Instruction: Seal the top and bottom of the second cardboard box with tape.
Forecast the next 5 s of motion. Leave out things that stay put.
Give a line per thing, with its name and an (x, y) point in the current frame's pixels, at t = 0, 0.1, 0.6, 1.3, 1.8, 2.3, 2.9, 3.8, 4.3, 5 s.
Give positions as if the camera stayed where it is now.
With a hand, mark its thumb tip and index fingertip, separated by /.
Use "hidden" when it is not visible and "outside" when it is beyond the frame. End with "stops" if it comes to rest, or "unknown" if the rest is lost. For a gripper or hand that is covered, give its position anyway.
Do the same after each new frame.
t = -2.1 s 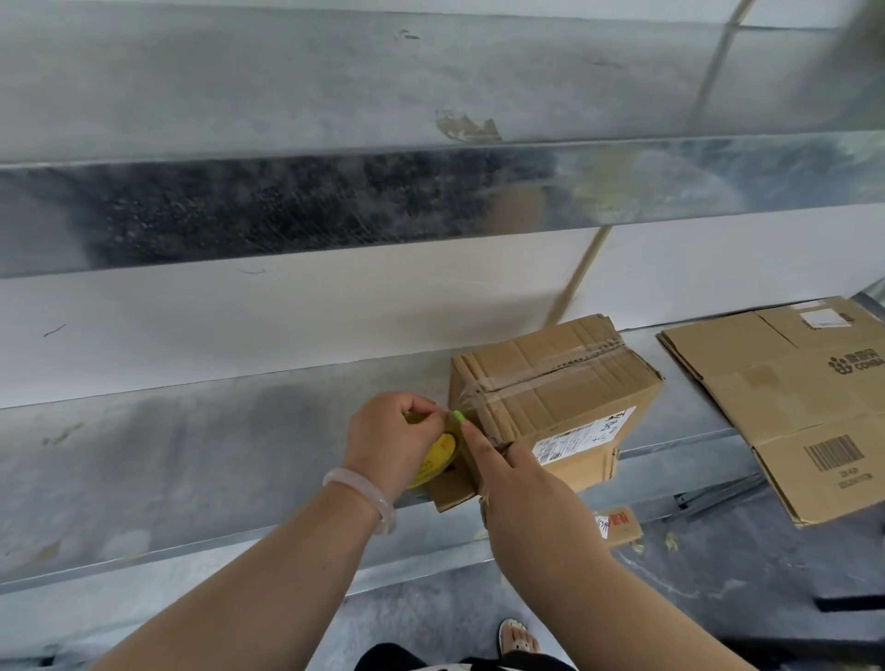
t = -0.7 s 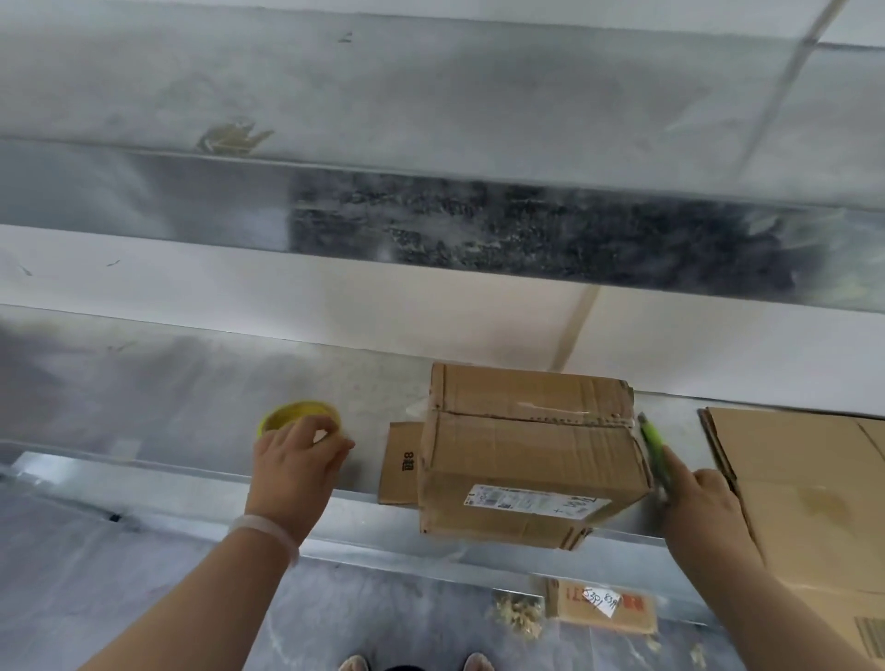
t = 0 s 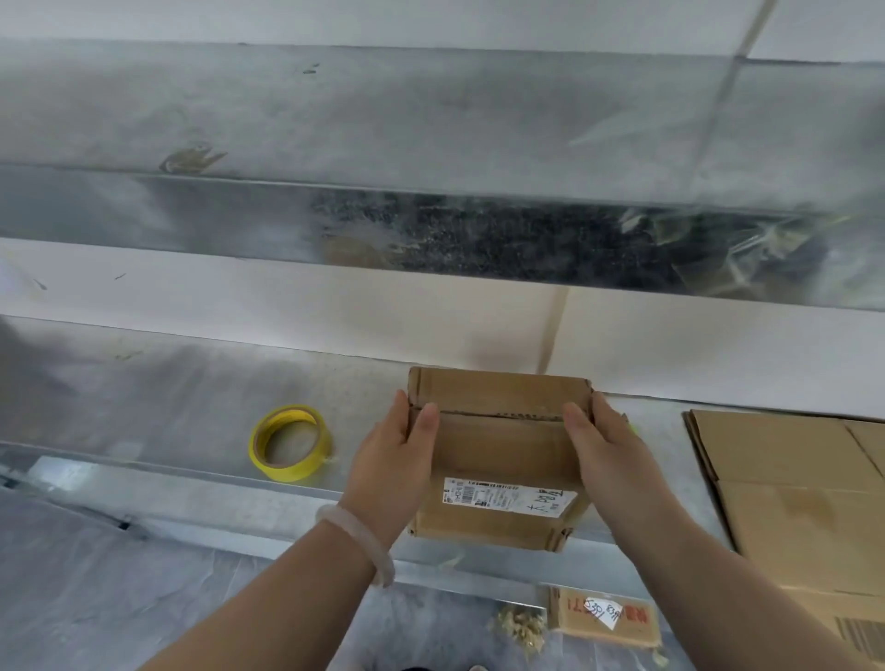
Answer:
small cardboard box with white label: (498, 454) (499, 455) (503, 458) (498, 453) (499, 458) (501, 457) (484, 444) (466, 415) stops
yellow tape roll: (290, 444) (290, 444) (290, 444) (290, 444) (290, 444) (290, 444) (290, 444) (285, 447) (291, 385) (272, 403)
left hand: (430, 400)/(416, 384) (459, 388)/(417, 387) (437, 391)/(435, 402) (489, 391)/(420, 384) (426, 386)/(414, 370) (484, 447)/(462, 416) (420, 440)/(394, 388) (276, 512)/(282, 484) (295, 418)/(307, 395) (287, 405)/(287, 405)
right hand: (563, 397)/(582, 380) (534, 390)/(581, 381) (573, 399)/(585, 376) (517, 393)/(576, 401) (584, 392)/(581, 394) (540, 444)/(545, 430) (574, 472)/(567, 449) (459, 491)/(463, 413) (350, 412)/(359, 354) (460, 374)/(440, 390)

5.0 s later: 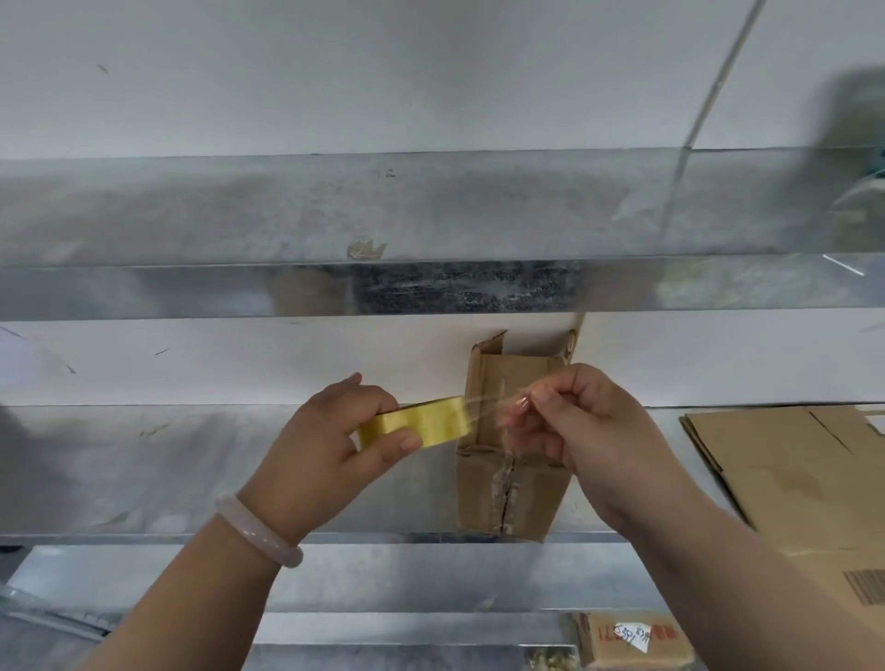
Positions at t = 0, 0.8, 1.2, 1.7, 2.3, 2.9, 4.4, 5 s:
small cardboard box with white label: (514, 445) (514, 445) (514, 445) (514, 445) (514, 445) (519, 425) stops
yellow tape roll: (415, 425) (412, 435) (425, 442) (441, 445) (442, 444) (441, 442) (406, 444) (416, 460)
left hand: (419, 427)/(400, 433) (436, 435)/(412, 433) (452, 446)/(428, 441) (465, 453)/(442, 449) (466, 452)/(444, 448) (466, 451)/(447, 448) (431, 466)/(432, 431) (451, 451)/(451, 460)
right hand: (533, 391)/(523, 405) (623, 446)/(609, 457) (602, 465)/(592, 469) (576, 472)/(573, 476) (576, 450)/(566, 426) (525, 448)/(522, 426) (482, 455)/(487, 428) (520, 447)/(513, 403)

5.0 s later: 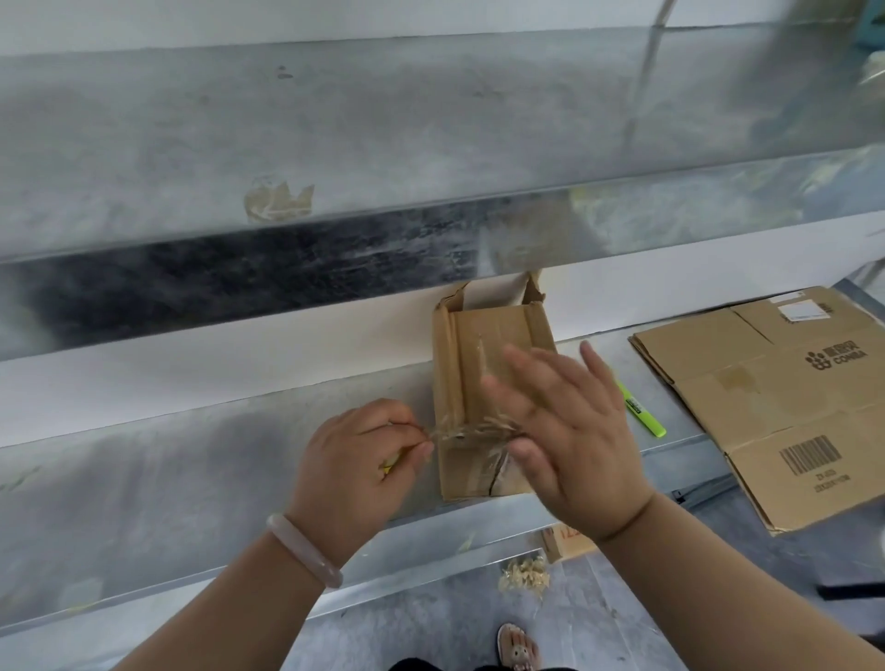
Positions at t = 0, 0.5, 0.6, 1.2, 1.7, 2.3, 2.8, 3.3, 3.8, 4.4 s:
yellow tape roll: (393, 463) (404, 465) (406, 468) (392, 471) (394, 477) (388, 484) (380, 477) (353, 457) (305, 452) (320, 475)
green utility knife: (637, 408) (610, 387) (605, 395) (471, 489) (406, 470) (394, 459) (383, 461) (407, 473) (594, 398) (611, 400)
left hand: (428, 438)/(428, 446) (423, 452)/(425, 451) (424, 455)/(425, 452) (411, 453)/(410, 448) (410, 449)/(410, 446) (405, 441)/(405, 443) (389, 440)/(389, 442) (364, 429)/(361, 436) (348, 476)/(347, 478) (443, 415)/(393, 368)
right hand: (513, 422)/(492, 370) (619, 412)/(626, 398) (621, 417)/(620, 409) (488, 532)/(466, 475) (466, 541)/(441, 445) (465, 526)/(433, 433) (459, 519)/(417, 425) (472, 588)/(437, 476) (612, 431)/(604, 402) (600, 399)/(588, 355)

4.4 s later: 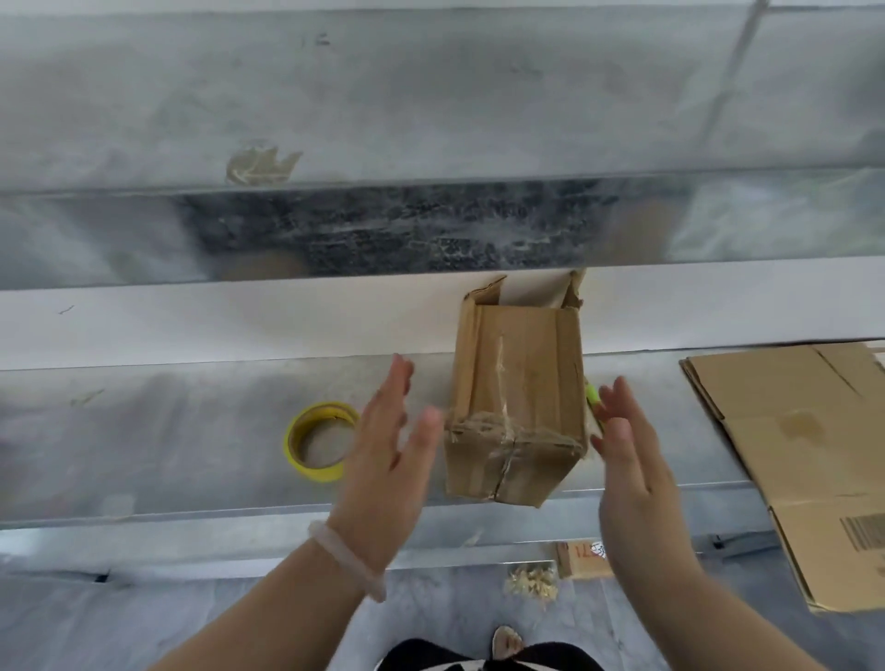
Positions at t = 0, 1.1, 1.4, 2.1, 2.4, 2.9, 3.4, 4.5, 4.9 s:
left hand: (444, 408)/(409, 353) (447, 394)/(458, 354) (505, 453)/(507, 403) (479, 441)/(494, 426) (502, 445)/(492, 396) (506, 421)/(472, 366) (489, 424)/(443, 372) (485, 436)/(472, 377) (469, 425)/(464, 384)
right hand: (618, 422)/(617, 372) (595, 402)/(565, 373) (556, 445)/(543, 400) (578, 439)/(548, 395) (566, 434)/(577, 371) (535, 425)/(547, 373) (574, 424)/(555, 377) (539, 422)/(533, 385) (567, 423)/(549, 382)

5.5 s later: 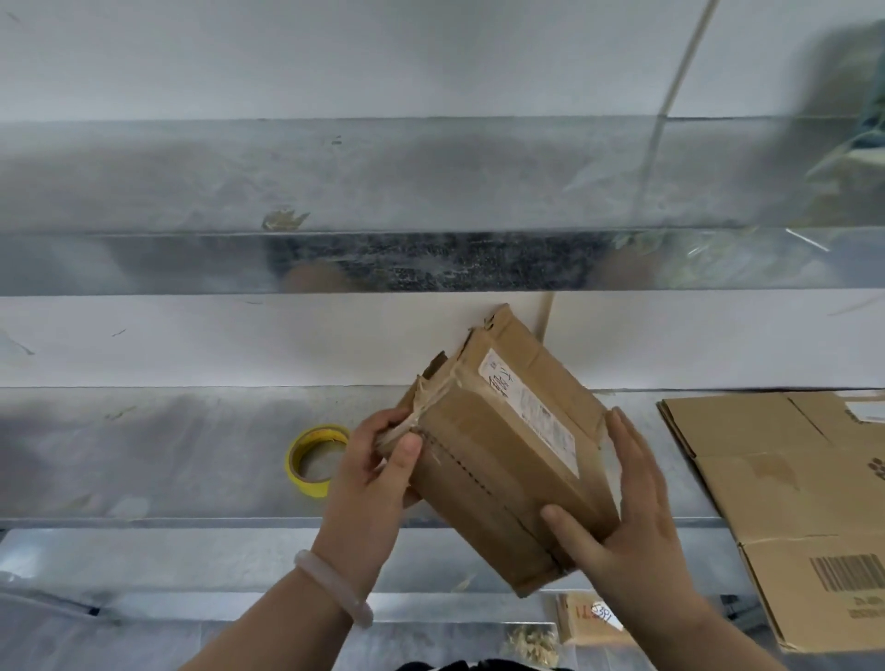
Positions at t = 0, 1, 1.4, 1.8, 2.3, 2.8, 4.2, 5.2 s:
small cardboard box with white label: (505, 450) (473, 395) (454, 408) stops
yellow tape roll: (321, 461) (321, 461) (321, 461) (322, 461) (316, 405) (305, 409) (349, 449) (369, 449)
left hand: (411, 431)/(411, 408) (372, 488)/(377, 490) (404, 488)/(399, 417) (309, 536)/(316, 498) (306, 440)/(314, 428) (301, 431)/(315, 417) (374, 445)/(348, 446) (393, 442)/(374, 448)
right hand: (534, 517)/(597, 411) (439, 473)/(410, 403) (445, 461)/(420, 424) (436, 489)/(437, 421) (333, 424)/(341, 380) (362, 405)/(353, 411) (540, 439)/(528, 450) (509, 472)/(503, 457)

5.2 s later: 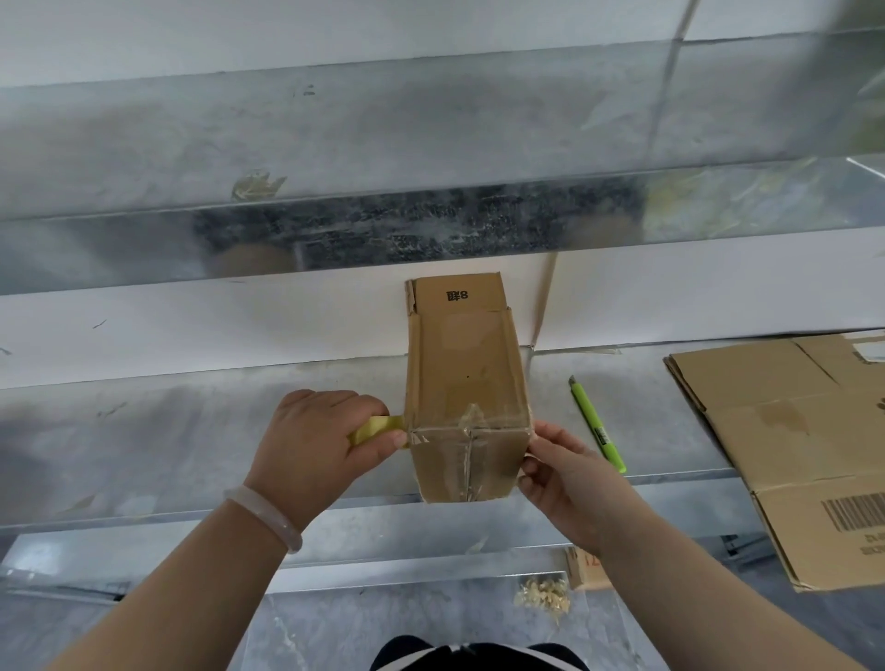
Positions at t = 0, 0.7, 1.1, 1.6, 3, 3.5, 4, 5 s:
yellow tape roll: (376, 430) (377, 422) (378, 425) (355, 445) (368, 444) (345, 449) (327, 456) hidden
green utility knife: (597, 426) (597, 426) (597, 426) (597, 426) (589, 413) (579, 407) (395, 446) (520, 464)
left hand: (402, 423)/(382, 430) (405, 419)/(387, 422) (411, 423)/(390, 424) (384, 433)/(393, 406) (391, 432)/(404, 433) (388, 442)/(393, 437) (372, 436)/(384, 434) (333, 404)/(337, 408)
right hand: (523, 442)/(516, 427) (488, 420)/(483, 387) (438, 426)/(428, 401) (444, 420)/(434, 395) (593, 438)/(611, 423) (574, 449)/(569, 443) (404, 523)/(386, 431) (502, 511)/(500, 441)

